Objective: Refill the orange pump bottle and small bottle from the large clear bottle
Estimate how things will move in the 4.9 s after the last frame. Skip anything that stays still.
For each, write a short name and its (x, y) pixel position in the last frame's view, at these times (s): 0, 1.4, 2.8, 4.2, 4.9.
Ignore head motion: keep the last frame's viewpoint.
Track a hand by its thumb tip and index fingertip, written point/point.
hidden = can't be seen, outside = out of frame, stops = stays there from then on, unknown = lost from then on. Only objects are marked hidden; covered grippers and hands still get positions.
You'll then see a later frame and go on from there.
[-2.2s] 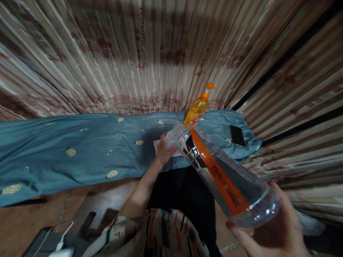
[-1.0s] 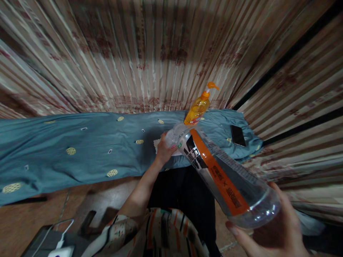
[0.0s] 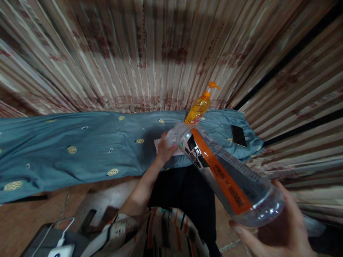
large clear bottle with orange label: (226, 175) (229, 173) (231, 170) stops
right hand: (226, 212)/(281, 188) (235, 217)/(281, 184) (239, 210)/(293, 178) (244, 211)/(292, 173) (243, 210)/(293, 173)

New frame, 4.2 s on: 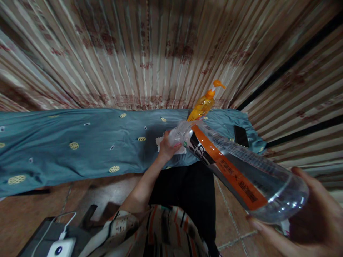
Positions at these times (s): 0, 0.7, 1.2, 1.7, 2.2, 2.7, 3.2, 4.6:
large clear bottle with orange label: (237, 169) (237, 169) (236, 169) (237, 169) (237, 169) (234, 168) (235, 169) (244, 167)

